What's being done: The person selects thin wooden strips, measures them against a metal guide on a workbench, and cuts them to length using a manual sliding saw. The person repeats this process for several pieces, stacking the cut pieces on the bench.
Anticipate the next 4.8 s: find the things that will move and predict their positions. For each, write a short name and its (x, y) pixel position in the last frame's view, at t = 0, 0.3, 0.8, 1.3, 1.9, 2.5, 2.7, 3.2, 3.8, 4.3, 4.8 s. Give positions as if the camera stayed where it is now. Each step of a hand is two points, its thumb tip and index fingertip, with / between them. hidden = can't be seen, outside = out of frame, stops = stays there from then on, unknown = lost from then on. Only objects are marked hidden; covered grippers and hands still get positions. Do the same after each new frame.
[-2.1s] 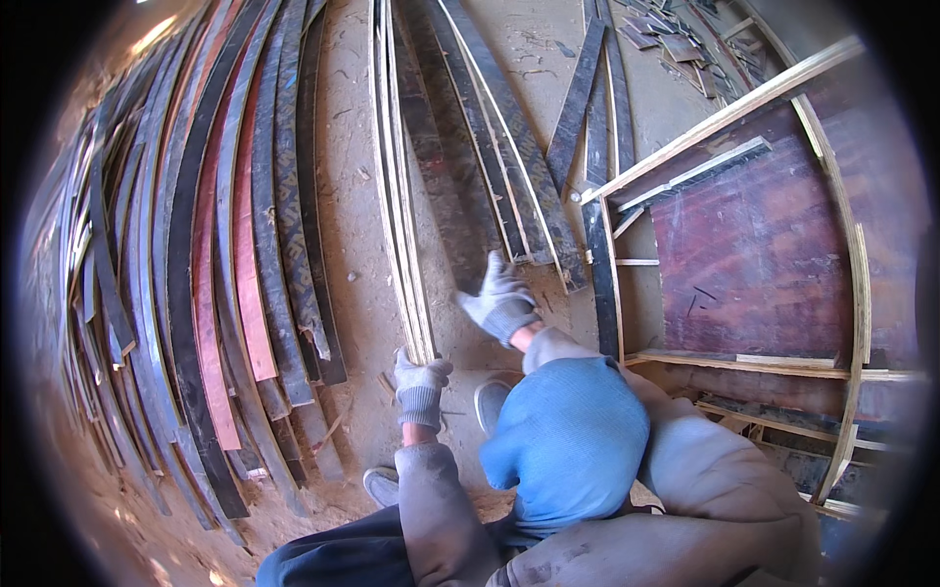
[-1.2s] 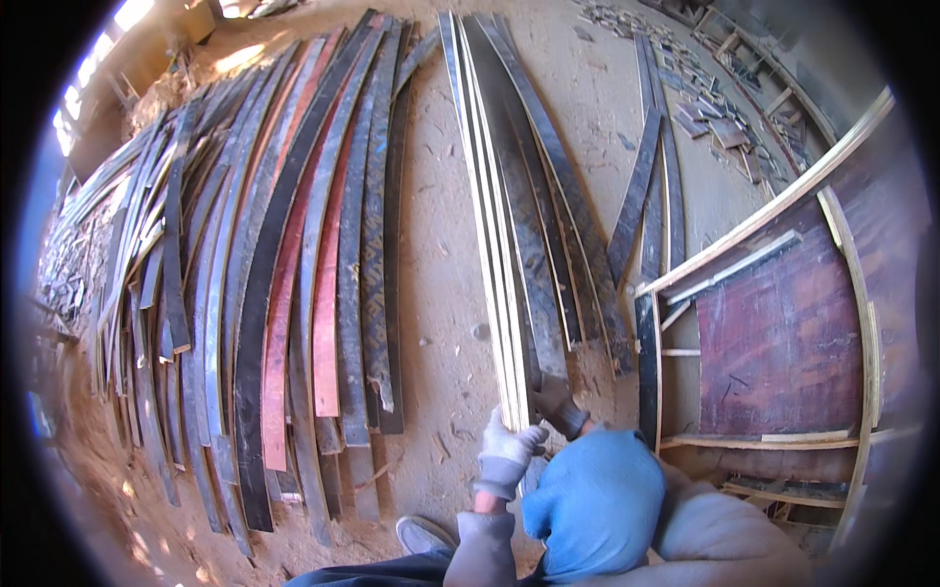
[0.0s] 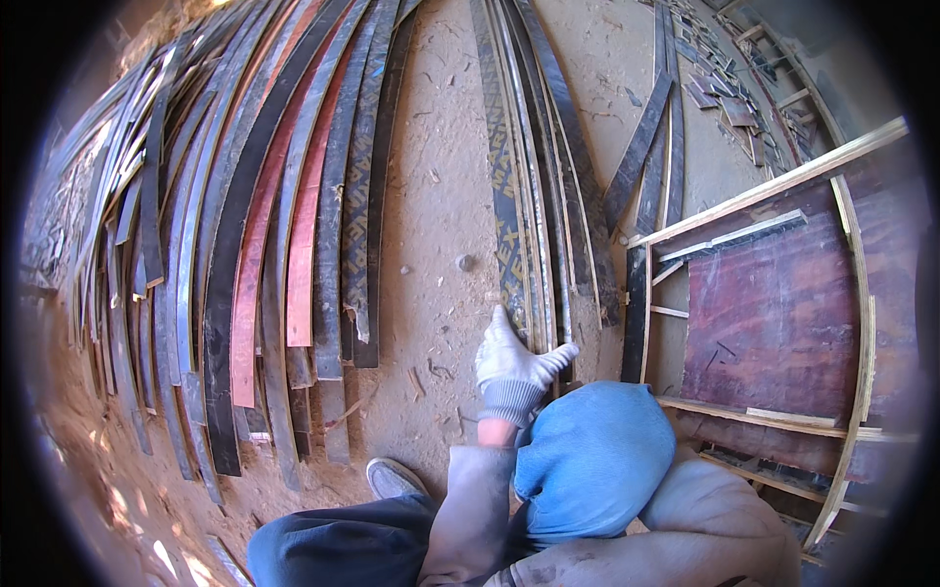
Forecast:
bundle of long plywood strips: (517, 169) (500, 175) (507, 206) (516, 208) (555, 110) hidden hidden hidden hidden hidden hidden
single dark plywood strip: (548, 191) (536, 212) (545, 233) (533, 226) hidden hidden hidden hidden hidden hidden hidden
left hand: (571, 351)/(494, 307) (546, 348)/(504, 316) (547, 340)/(514, 318) (522, 325)/(513, 312) (578, 214)/(601, 235) unknown
right hand: (573, 322)/(537, 329) (584, 314)/(543, 320) (586, 308)/(561, 308) (534, 346)/(551, 303) (561, 188)/(585, 168) unknown

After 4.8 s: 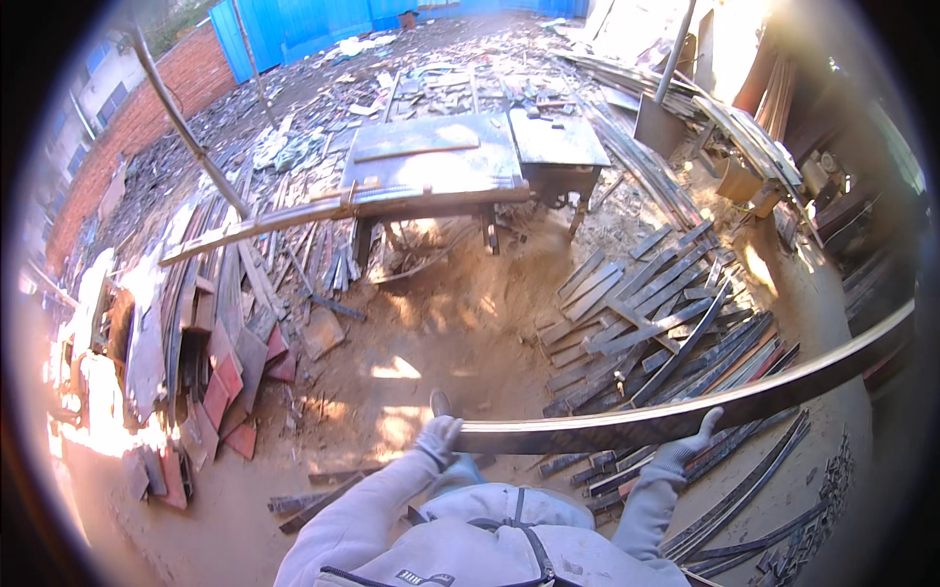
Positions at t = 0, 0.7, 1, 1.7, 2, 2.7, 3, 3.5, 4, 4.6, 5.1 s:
bundle of long plywood strips: (690, 418) (459, 49) (421, 143) (437, 170) (440, 180) (446, 189) (446, 184) (420, 179) (421, 179) (428, 192) (416, 172)
left hand: (462, 457)/(462, 422) (498, 83)/(490, 87) (442, 147)/(442, 155) (421, 182)/(411, 193) (433, 183)/(430, 151) (429, 192)/(430, 173) (441, 196)/(443, 168) (444, 188)/(447, 170) (445, 184)/(447, 171) (502, 192)/(502, 182) (470, 181)/(452, 157)
right hand: (721, 411)/(696, 400) (535, 214)/(561, 204) (530, 192)/(542, 180) (528, 176)/(524, 161) (446, 178)/(444, 171) (590, 185)/(576, 198) (564, 175)/(557, 191) (522, 168)/(524, 189) (521, 177)/(527, 181) (591, 192)/(585, 200) (599, 178)/(597, 183)

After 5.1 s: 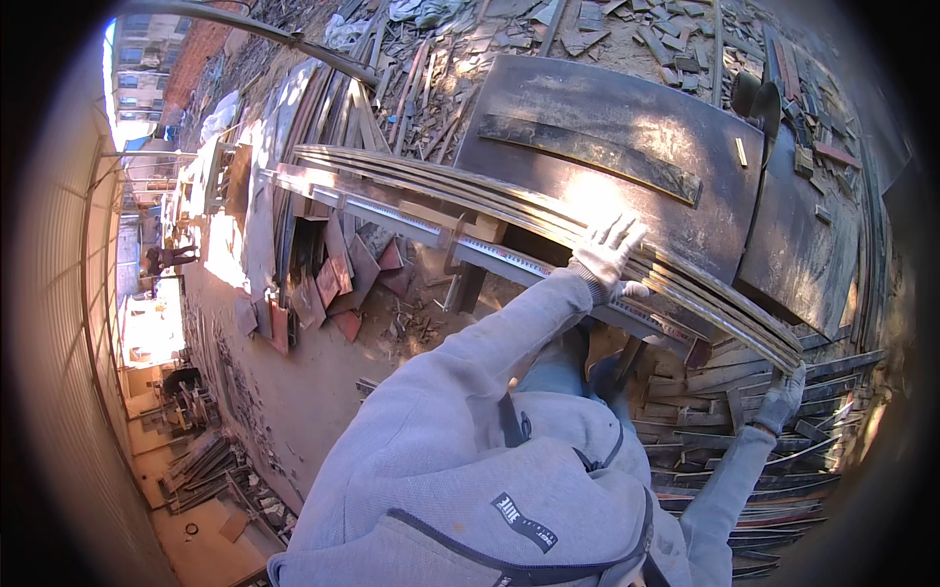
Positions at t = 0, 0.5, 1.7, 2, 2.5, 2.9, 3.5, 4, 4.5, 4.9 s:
bundle of long plywood strips: (566, 230) (575, 234) (557, 242) (557, 242) (557, 242) (557, 242) (615, 242) (598, 245) (584, 241) (575, 233)
single dark plywood strip: hidden hidden (641, 232) (670, 255) (683, 362) (721, 579) hidden hidden hidden hidden
left hand: (642, 291)/(636, 222) (598, 233)/(546, 200) (596, 201)/(587, 189) (608, 188)/(593, 187) (705, 448)/(697, 425) outside (646, 314)/(677, 254) (630, 270)/(651, 247) (626, 267)/(642, 249) (606, 259)/(625, 230)
right hand: (801, 369)/(798, 355) (815, 368)/(812, 354) (735, 256)/(746, 273) (744, 303)/(761, 309) (617, 482)/(640, 495) (512, 539)/(512, 549) (733, 463)/(761, 465) (784, 318)/(775, 324) (746, 301)/(748, 309) (719, 307)/(743, 301)

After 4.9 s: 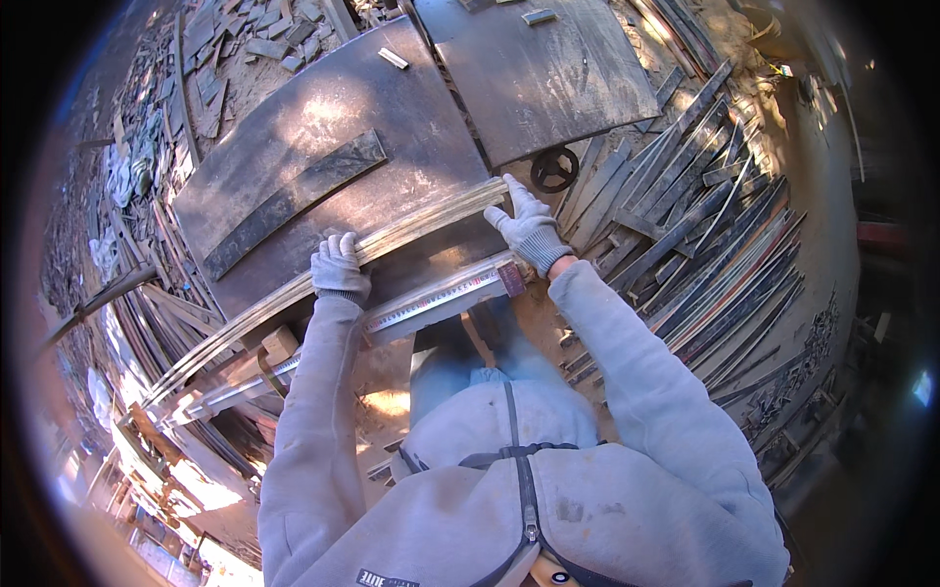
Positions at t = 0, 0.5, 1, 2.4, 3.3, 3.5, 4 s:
bundle of long plywood strips: (331, 271) (326, 275) (328, 269) (285, 195) (279, 155) (278, 153) (276, 145)
sliding saw table with ruler guide: (331, 183) (331, 183) (331, 183) (302, 109) (292, 84) stops
left hand: (367, 267)/(353, 234) (379, 263)/(351, 219) (399, 243)/(386, 203) (341, 166)/(323, 147) (323, 128)/(305, 108) stops
right hand: (486, 205)/(512, 170) (492, 209)/(507, 174) (493, 214)/(502, 189) (389, 124)/(384, 114) (376, 91)/(369, 74) (375, 87)/(368, 72) (372, 78)/(366, 68)

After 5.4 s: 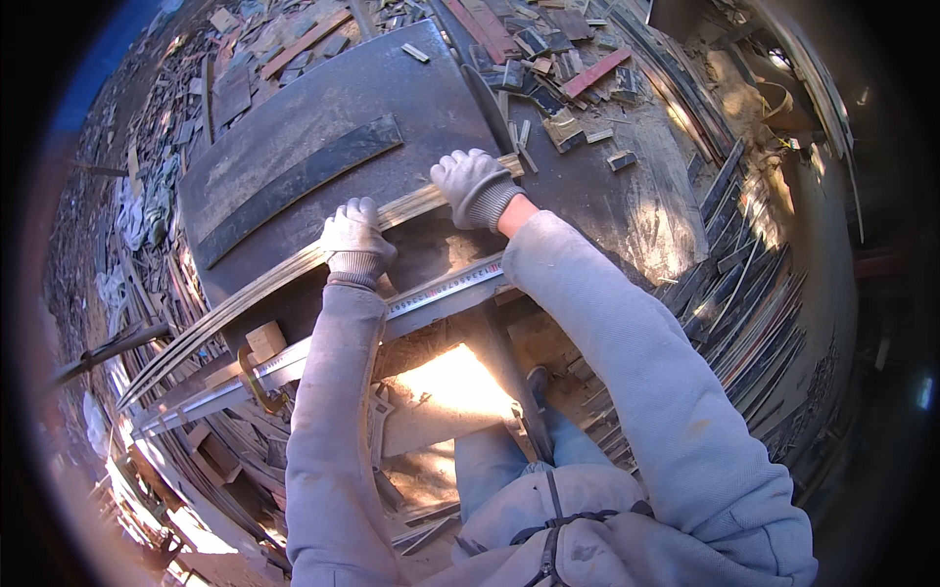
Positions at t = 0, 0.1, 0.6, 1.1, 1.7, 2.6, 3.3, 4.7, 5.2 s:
bundle of long plywood strips: (323, 249) (331, 277) (411, 430) (432, 495) outside (557, 417) (580, 400) (620, 381) (612, 391)
sliding saw table with ruler guide: (341, 176) (344, 198) (405, 356) (405, 356) (405, 356) (405, 356) (405, 356) (420, 348) (425, 347)
left hand: (383, 237)/(371, 214) (393, 257)/(386, 235) (393, 437)/(399, 423) (460, 509)/(471, 502) outside (530, 470)/(521, 447) (554, 449)/(532, 419) (524, 442)/(514, 428) (522, 439)/(512, 427)
right hand: (453, 197)/(446, 181) (469, 220)/(462, 204) (644, 352)/(656, 336) (700, 422)/(715, 418) outside (746, 366)/(750, 351) (756, 316)/(751, 299) (715, 318)/(713, 306) (672, 359)/(662, 339)

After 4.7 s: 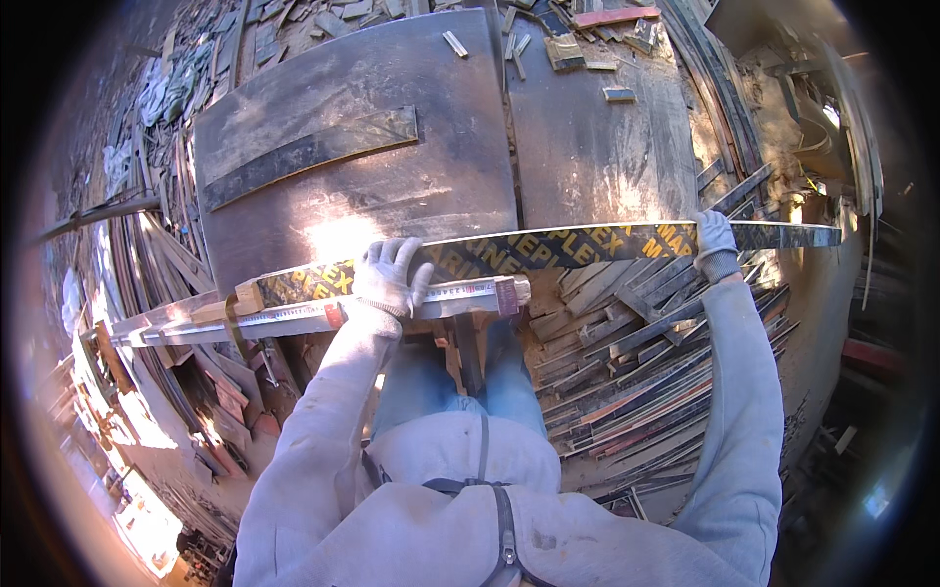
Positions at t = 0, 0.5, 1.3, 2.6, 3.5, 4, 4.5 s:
bundle of long plywood strips: (566, 247) (550, 245) (537, 241) (686, 224) (655, 295) (655, 299) (664, 299)
sliding saw table with ruler guide: (360, 161) (365, 171) (364, 179) (344, 174) (381, 362) stops
short cut plywood pieces with yellow lettering: hidden hidden hidden (379, 284) (334, 362) (322, 314) (323, 300)
small wood offcut: (455, 44) (455, 44) (455, 44) (455, 44) (455, 44) (455, 44) (516, 226)
left hand: (425, 268)/(416, 240) (423, 261)/(414, 239) (426, 256)/(413, 231) (441, 286)/(422, 256) (352, 376)/(344, 335) (338, 333)/(336, 307) (497, 250)/(509, 245)
right hand: (697, 236)/(694, 218) (637, 252)/(625, 217) (632, 243)/(620, 213) (663, 284)/(646, 250) (653, 329)/(632, 302) (645, 334)/(627, 310) (653, 335)/(637, 309)

